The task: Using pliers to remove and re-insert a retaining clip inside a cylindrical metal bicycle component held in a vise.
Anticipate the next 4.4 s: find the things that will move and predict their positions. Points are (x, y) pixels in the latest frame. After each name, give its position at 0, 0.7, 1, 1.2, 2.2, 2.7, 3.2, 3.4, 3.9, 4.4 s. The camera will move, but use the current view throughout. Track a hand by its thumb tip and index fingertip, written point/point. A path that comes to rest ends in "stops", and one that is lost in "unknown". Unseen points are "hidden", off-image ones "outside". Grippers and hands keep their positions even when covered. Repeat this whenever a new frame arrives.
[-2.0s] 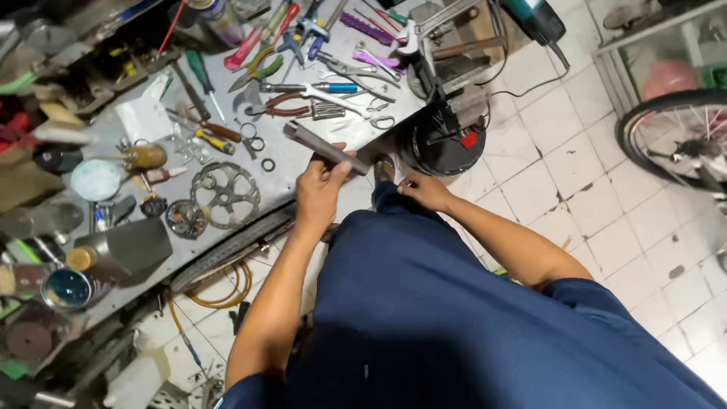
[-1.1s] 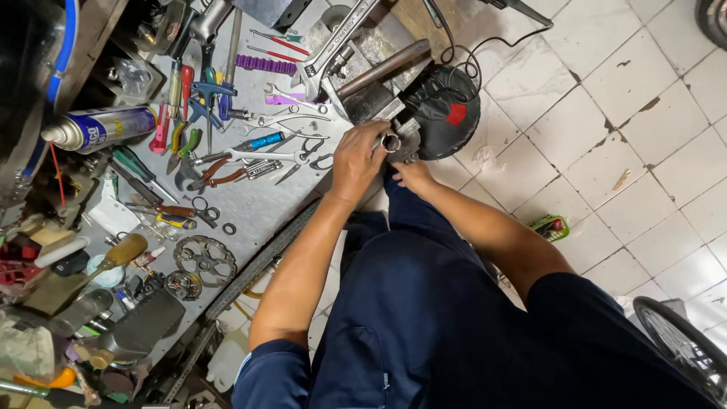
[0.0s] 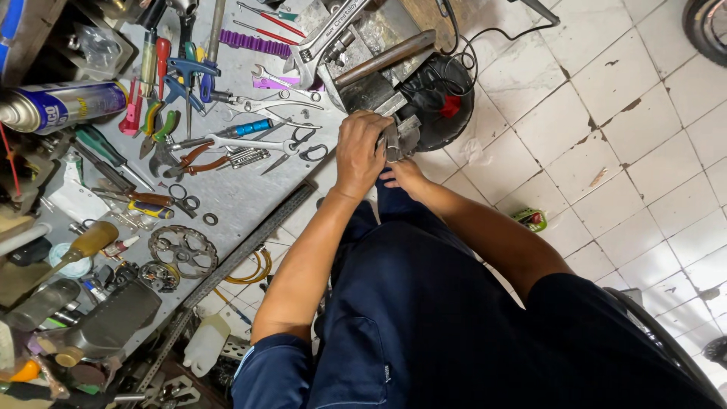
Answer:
cylindrical metal tube: (386, 137) (397, 134) (396, 138) (396, 136) (398, 128) stops
bare steel slip-joint pliers: (270, 110) (270, 110) (270, 110) (270, 110) (270, 110) (270, 110) (270, 110) (249, 95) (442, 222) (495, 214)
metal vise handle: hidden (376, 209) (375, 210) (379, 197) (427, 145) hidden hidden hidden hidden hidden
small shiny metal part: hidden hidden hidden hidden hidden (430, 163) (437, 209) (434, 215) hidden hidden
left hand: (390, 133)/(391, 120) (388, 129)/(389, 115) (391, 130)/(389, 115) (393, 132)/(388, 117) (393, 126)/(387, 116) (306, 172)/(301, 163) (286, 113)/(292, 95) (289, 113)/(289, 92) (440, 233)/(431, 192) (377, 172)/(369, 146)
right hand: (384, 153)/(383, 160) (379, 171)/(368, 181) (388, 186)/(380, 182) (383, 184)/(399, 176) (422, 151)/(426, 148) (428, 164)/(428, 153) (431, 213)/(435, 203) (428, 221)/(432, 210) (428, 249)/(435, 171) (534, 183)/(525, 106)

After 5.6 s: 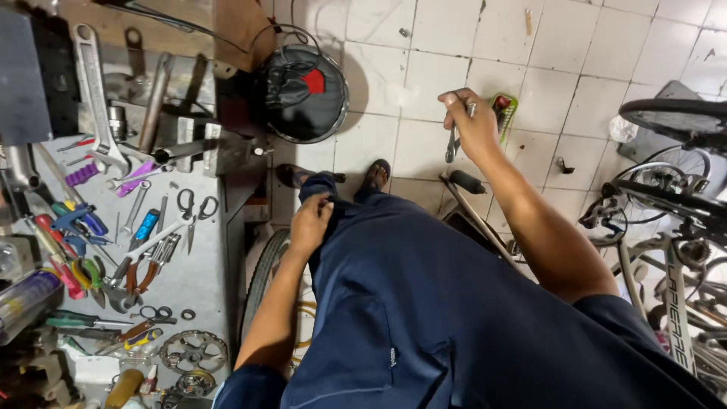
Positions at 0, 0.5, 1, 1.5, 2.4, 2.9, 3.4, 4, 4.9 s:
bare steel slip-joint pliers: (457, 134) (568, 86) outside outside (605, 10) outside (689, 77) (702, 174) (567, 265)
small shiny metal part: hidden hidden hidden hidden hidden hidden (601, 104) (601, 178) (505, 244)
left hand: (331, 202)/(328, 194) (401, 112)/(398, 106) outside outside outside (604, 19)/(589, 31) (604, 84)/(587, 94) (561, 148)/(553, 147) (510, 248)/(501, 246)
right hand: (451, 92)/(443, 98) (505, 115)/(506, 123) (566, 36)/(564, 42) outside/(581, 15) (588, 15)/(586, 22) (611, 25)/(598, 35) (603, 110)/(598, 110) (602, 182)/(596, 185) (496, 244)/(492, 241)

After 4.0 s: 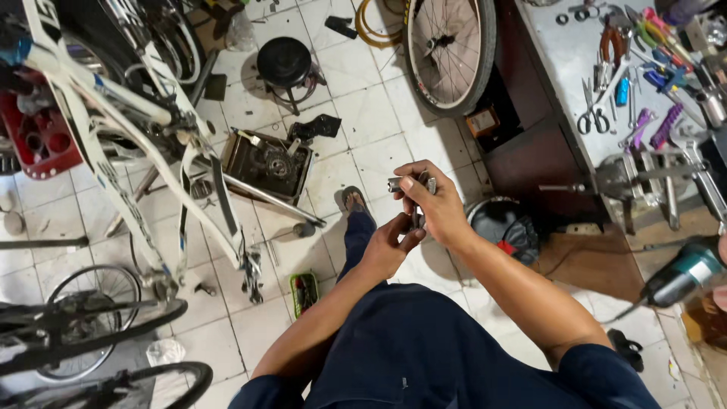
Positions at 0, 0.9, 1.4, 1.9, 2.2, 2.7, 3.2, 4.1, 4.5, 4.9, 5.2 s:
bare steel slip-joint pliers: (419, 207) (452, 117) (473, 31) outside outside outside (502, 19) (458, 266) (497, 386) outside outside
small shiny metal part: (394, 184) (426, 82) outside hidden hidden hidden hidden hidden hidden hidden hidden
left hand: (423, 231)/(414, 231) (425, 73)/(421, 77) outside outside outside outside outside (443, 188)/(438, 186) (446, 242)/(440, 245) (479, 325)/(473, 327) (464, 332)/(458, 332)
right hand: (404, 178)/(399, 171) (452, 88)/(448, 92) (472, 9)/(469, 13) outside outside outside (511, 5)/(498, 13) (476, 286)/(466, 288) outside outside outside

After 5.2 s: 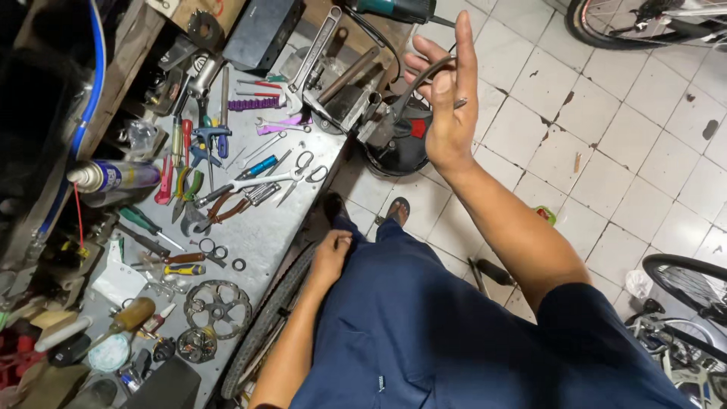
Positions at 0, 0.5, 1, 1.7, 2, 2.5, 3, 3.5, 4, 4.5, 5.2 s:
bare steel slip-joint pliers: (417, 95) (395, 80) (379, 79) (374, 81) (371, 78) (372, 83) (416, 49) (416, 50) (397, 60) (411, 69) (413, 72)
left hand: (346, 240)/(350, 236) (316, 193)/(324, 190) (334, 198)/(340, 196) (329, 203)/(334, 201) (326, 201)/(332, 199) (325, 197)/(331, 196) (329, 188)/(335, 185) (368, 182)/(370, 177) (384, 188)/(386, 184) (420, 171)/(418, 167) (425, 173)/(424, 169)
right hand: (445, 77)/(465, 23) (427, 73)/(460, 24) (403, 58)/(387, 73) (399, 60)/(386, 85) (398, 58)/(385, 83) (399, 72)/(385, 93) (450, 22)/(424, 13) (462, 22)/(416, 20) (404, 45)/(369, 51) (417, 36)/(400, 61) (415, 51)/(372, 34)

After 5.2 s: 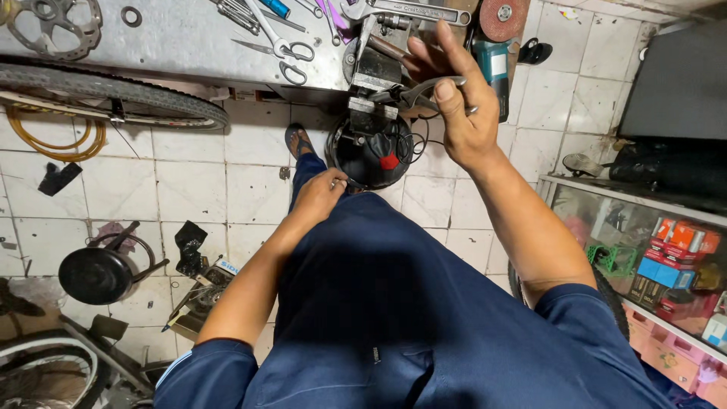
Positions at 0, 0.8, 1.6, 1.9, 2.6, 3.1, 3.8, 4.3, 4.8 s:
bare steel slip-joint pliers: (423, 98) (432, 94) (428, 109) (431, 110) (423, 109) (422, 109) (495, 94) (474, 35) (440, 36)
left hand: (342, 182)/(346, 180) (351, 150)/(355, 140) (380, 111)/(381, 93) (383, 107)/(382, 93) (382, 107)/(379, 92) (380, 107)/(380, 88) (365, 114)/(361, 86) (377, 111)/(390, 95) (379, 109)/(387, 101)
right hand: (444, 86)/(444, 27) (459, 71)/(435, 39) (459, 93)/(442, 114) (468, 98)/(451, 120) (449, 95)/(434, 117) (451, 105)/(437, 124) (569, 68)/(534, 71) (530, 23)/(527, 30) (480, 29)/(486, 36)

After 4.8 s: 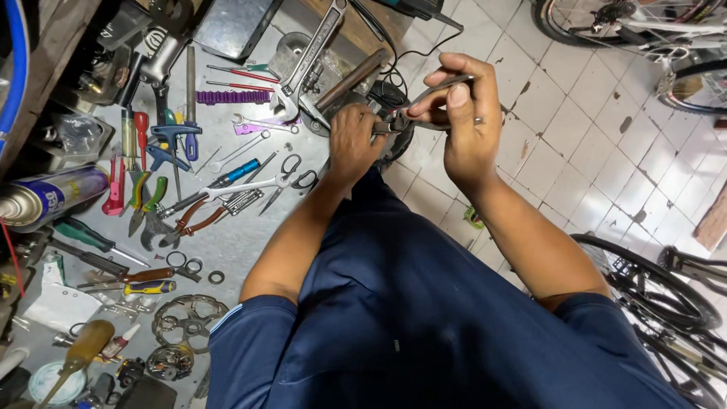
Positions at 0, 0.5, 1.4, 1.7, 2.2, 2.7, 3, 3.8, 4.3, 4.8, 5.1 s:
bare steel slip-joint pliers: (428, 110) (410, 114) (425, 106) (424, 103) (435, 95) (505, 119) (451, 142) (468, 146) (474, 139) (456, 132) (455, 138)
left hand: (379, 132)/(377, 122) (378, 130)/(374, 122) (377, 130)/(375, 125) (380, 135)/(375, 127) (377, 132)/(373, 127) (366, 146)/(359, 124) (386, 163)/(382, 173) (421, 165)/(414, 150) (379, 138)/(376, 116) stops
right hand: (459, 87)/(446, 63) (441, 83)/(420, 91) (470, 58)/(443, 84) (465, 48)/(444, 80) (468, 56)/(439, 37) (615, 48)/(559, 42) (466, 105)/(448, 118) (478, 100)/(454, 115) (508, 117)/(503, 75) (499, 118)/(489, 78) (497, 128)/(490, 88)

